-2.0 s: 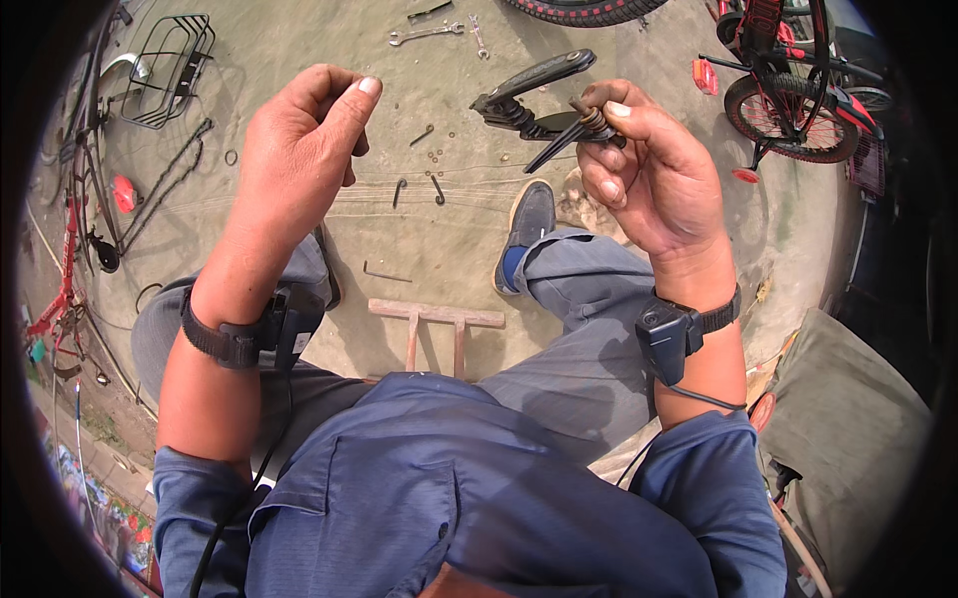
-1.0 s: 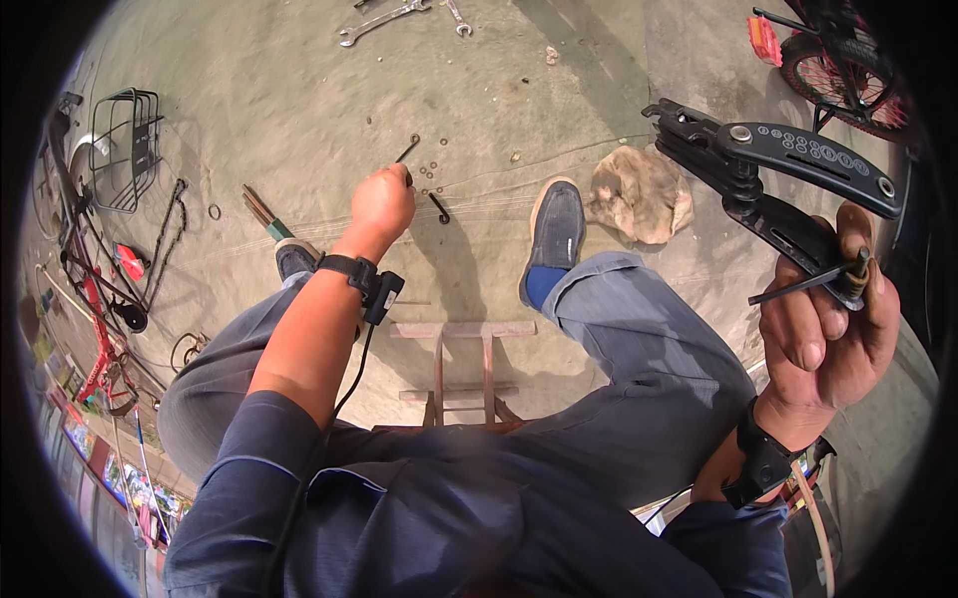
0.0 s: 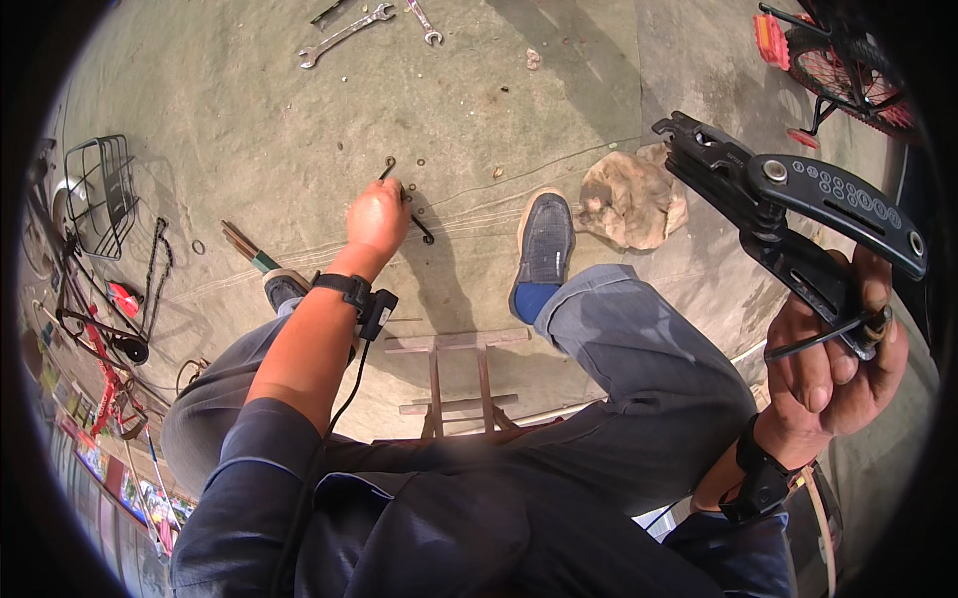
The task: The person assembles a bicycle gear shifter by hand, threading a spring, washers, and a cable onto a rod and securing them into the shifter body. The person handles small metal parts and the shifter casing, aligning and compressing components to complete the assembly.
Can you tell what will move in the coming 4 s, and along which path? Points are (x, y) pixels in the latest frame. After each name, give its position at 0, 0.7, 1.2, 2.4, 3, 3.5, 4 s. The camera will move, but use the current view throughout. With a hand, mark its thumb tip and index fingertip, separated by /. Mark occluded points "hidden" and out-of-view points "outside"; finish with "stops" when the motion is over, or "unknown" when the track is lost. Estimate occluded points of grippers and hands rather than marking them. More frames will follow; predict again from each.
black folding bicycle multi-tool: (790, 224) (788, 217) (752, 215) (468, 535) (399, 535) (392, 520) (395, 519)
small metal washer: hidden (408, 186) (419, 166) (393, 564) (384, 541) (382, 526) (387, 521)
left hand: (398, 202)/(394, 198) (399, 205)/(400, 199) (421, 187)/(412, 187) (376, 575)/(364, 557) (368, 557)/(354, 522) (369, 539)/(357, 510) (380, 527)/(368, 514)
right hand: (890, 321)/(862, 296) (885, 318)/(863, 282) (854, 308)/(818, 258) (567, 547)/(533, 520) (455, 555)/(423, 522) (442, 539)/(418, 506) (448, 539)/(416, 501)

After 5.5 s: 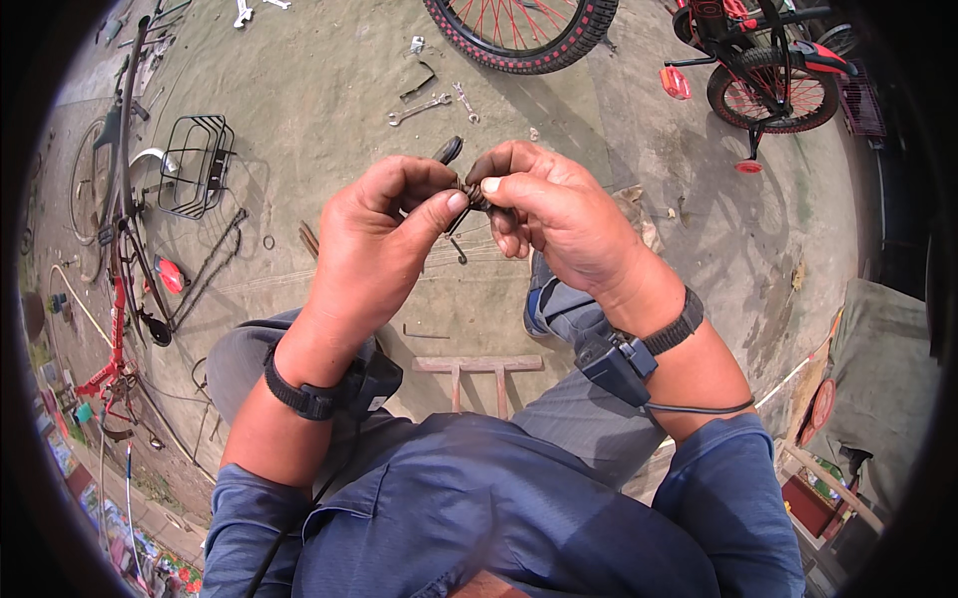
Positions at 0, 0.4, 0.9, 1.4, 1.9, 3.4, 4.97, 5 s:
black folding bicycle multi-tool: (467, 188) (466, 186) (464, 187) (517, 151) (618, 122) (580, 103) (482, 157) (482, 158)
thin black tool bit with looped end: hidden hidden hidden (435, 202) (435, 202) (476, 113) (473, 166) (473, 166)
left hand: (459, 198)/(451, 183) (460, 193)/(453, 186) (454, 195)/(456, 201) (352, 144)/(352, 155) (416, 207)/(408, 207) (471, 135)/(468, 137) (463, 192)/(466, 178) (463, 192)/(466, 179)
right hand: (491, 182)/(475, 185) (493, 174)/(465, 173) (489, 184)/(458, 182) (566, 146)/(536, 141) (696, 124)/(664, 107) (634, 101)/(607, 96) (525, 147)/(503, 145) (525, 147)/(502, 145)

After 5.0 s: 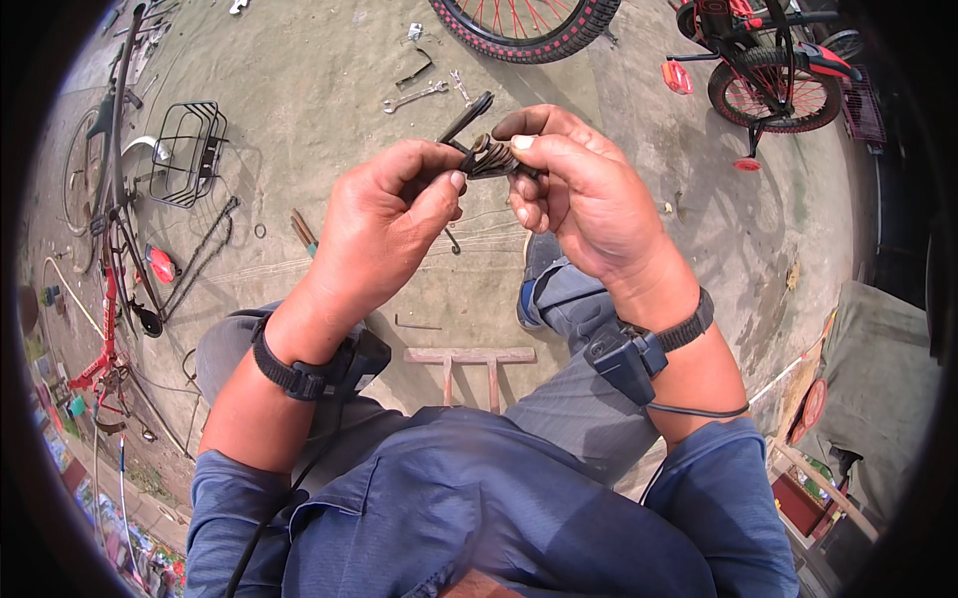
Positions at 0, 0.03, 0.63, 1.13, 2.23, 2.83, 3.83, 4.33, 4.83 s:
black folding bicycle multi-tool: (479, 147) (479, 147) (479, 152) (479, 171) (450, 200) (462, 176) (450, 170) (451, 172) (469, 175)
thin black tool bit with looped end: (470, 155) (470, 156) (476, 163) (479, 185) hidden hidden hidden hidden hidden
left hand: (459, 182)/(462, 168) (458, 183)/(461, 168) (456, 184)/(452, 167) (456, 175)/(452, 128) (451, 184)/(453, 146) (454, 182)/(451, 144) (458, 194)/(446, 153) (451, 195)/(443, 151) (458, 187)/(450, 140)
right hand: (525, 137)/(501, 134) (524, 137)/(500, 134) (521, 141)/(488, 140) (526, 152)/(490, 152) (486, 189)/(465, 171) (476, 195)/(479, 158) (472, 198)/(484, 148) (470, 199)/(469, 158) (486, 196)/(490, 165)

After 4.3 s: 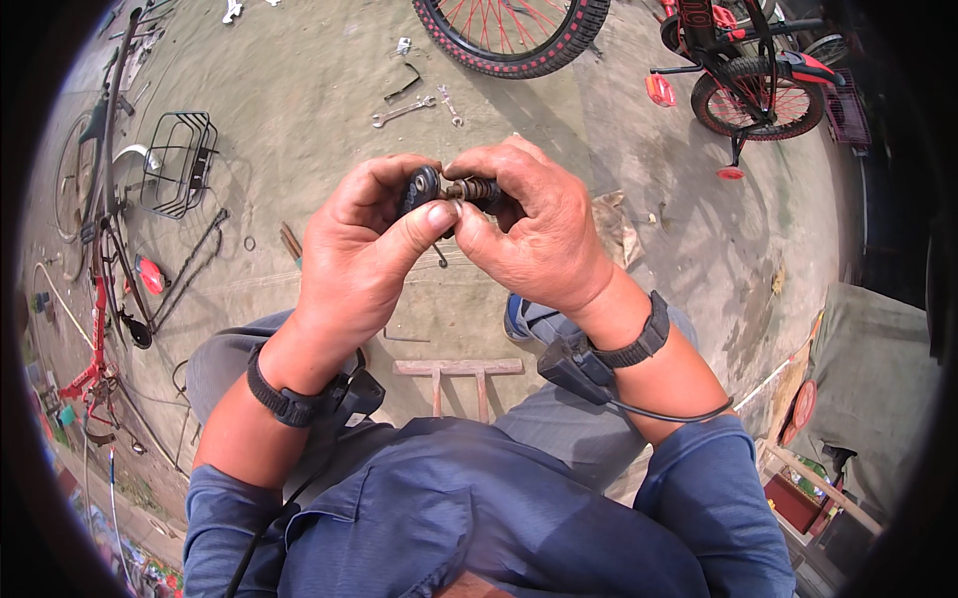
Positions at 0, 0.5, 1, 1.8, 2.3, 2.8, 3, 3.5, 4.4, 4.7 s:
black folding bicycle multi-tool: (443, 188) (460, 191) (535, 160) (635, 141) (632, 128) (626, 125) (625, 122) (626, 130) (568, 136) (546, 148)
small metal washer: hidden hidden hidden hidden hidden hidden hidden hidden (401, 115) (347, 148)
left hand: (443, 210)/(435, 168) (449, 202)/(442, 156) (382, 138)/(374, 138) (421, 234)/(423, 230) (419, 235)/(422, 229) (415, 256)/(418, 253) (413, 259)/(416, 255) (412, 234)/(409, 232) (395, 114)/(399, 112) (338, 151)/(348, 139)
right hand: (461, 214)/(460, 175) (476, 211)/(480, 181) (555, 166)/(562, 144) (663, 152)/(671, 125) (667, 136)/(662, 104) (665, 128)/(662, 98) (658, 125)/(662, 97) (658, 128)/(668, 100) (594, 139)/(596, 130) (567, 144)/(570, 123)

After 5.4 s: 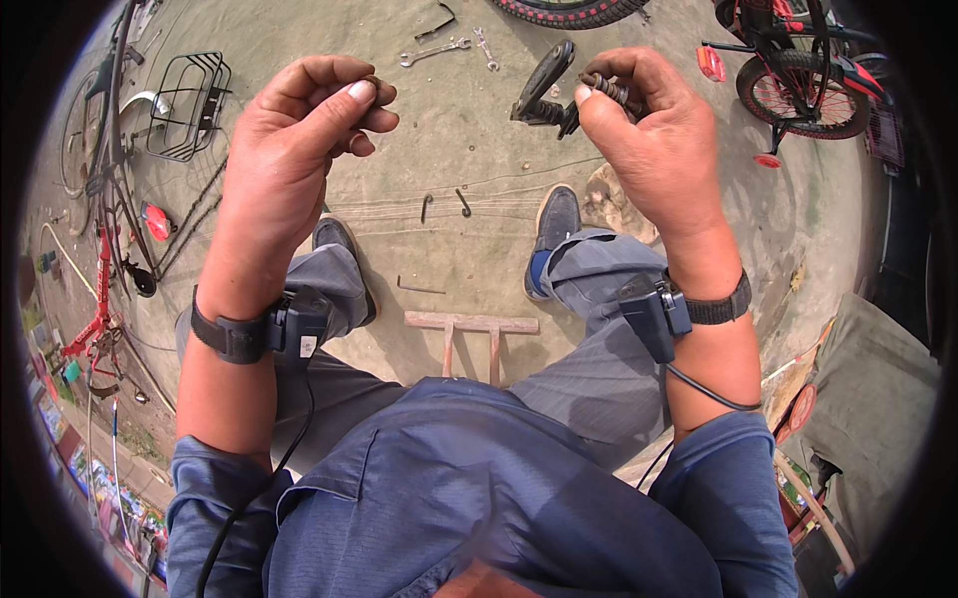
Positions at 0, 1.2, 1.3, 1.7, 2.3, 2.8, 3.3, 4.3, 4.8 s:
black folding bicycle multi-tool: (561, 99) (511, 114) (509, 113) (509, 112) (515, 111) (514, 111) (511, 109) (510, 111) (503, 107)
small metal washer: (371, 82) (488, 108) (488, 108) (491, 105) (494, 105) (492, 107) (490, 103) (488, 101) (482, 103)
left hand: (359, 88)/(371, 70) (477, 116)/(479, 100) (474, 116)/(476, 103) (470, 110)/(469, 96) (479, 119)/(483, 100) (477, 116)/(485, 98) (477, 108)/(488, 93) (483, 107)/(492, 84) (477, 111)/(483, 95)
right hand: (584, 93)/(588, 79) (517, 128)/(529, 105) (513, 129)/(527, 104) (504, 128)/(517, 100) (505, 129)/(520, 100) (505, 130)/(522, 102) (501, 127)/(520, 99) (503, 128)/(499, 93) (499, 127)/(495, 98)

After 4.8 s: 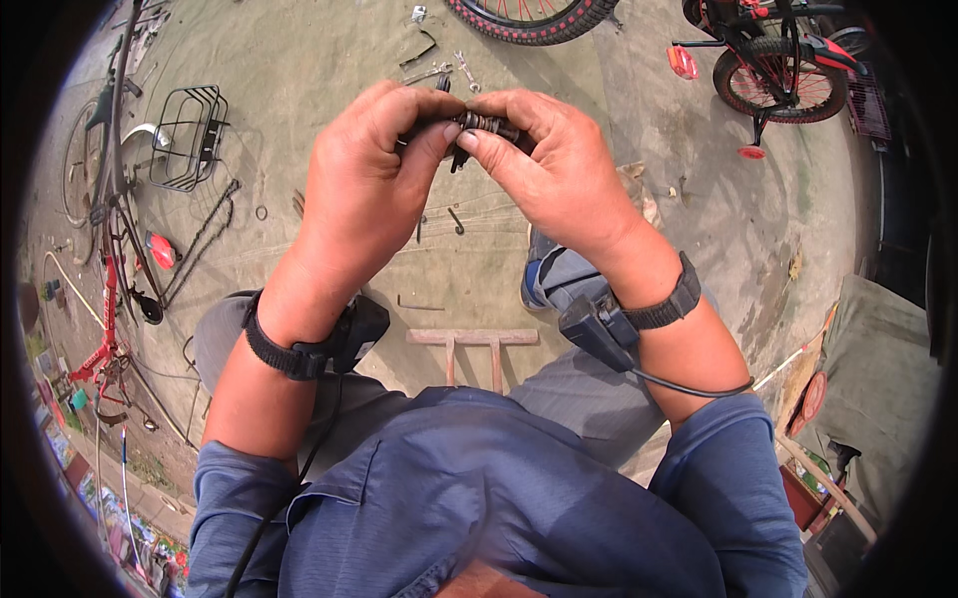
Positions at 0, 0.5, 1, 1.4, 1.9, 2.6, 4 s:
black folding bicycle multi-tool: (473, 123) (474, 114) (584, 90) (615, 81) (629, 70) (595, 73) (494, 105)
black hex key with looped end: (421, 229) (421, 229) (421, 229) (421, 229) (420, 216) (419, 198) (453, 133)
small metal washer: (457, 121) (416, 105) (401, 166) (395, 192) (391, 211) hidden hidden
left hand: (448, 128)/(453, 113) (409, 120)/(406, 100) (385, 213)/(388, 211) (386, 205)/(389, 203) (411, 241)/(408, 239) (421, 200)/(417, 200) (452, 158)/(454, 139)
right hand: (471, 140)/(466, 115) (493, 119)/(494, 98) (628, 96)/(624, 68) (658, 84)/(652, 66) (678, 63)/(672, 52) (643, 63)/(631, 46) (525, 104)/(518, 93)

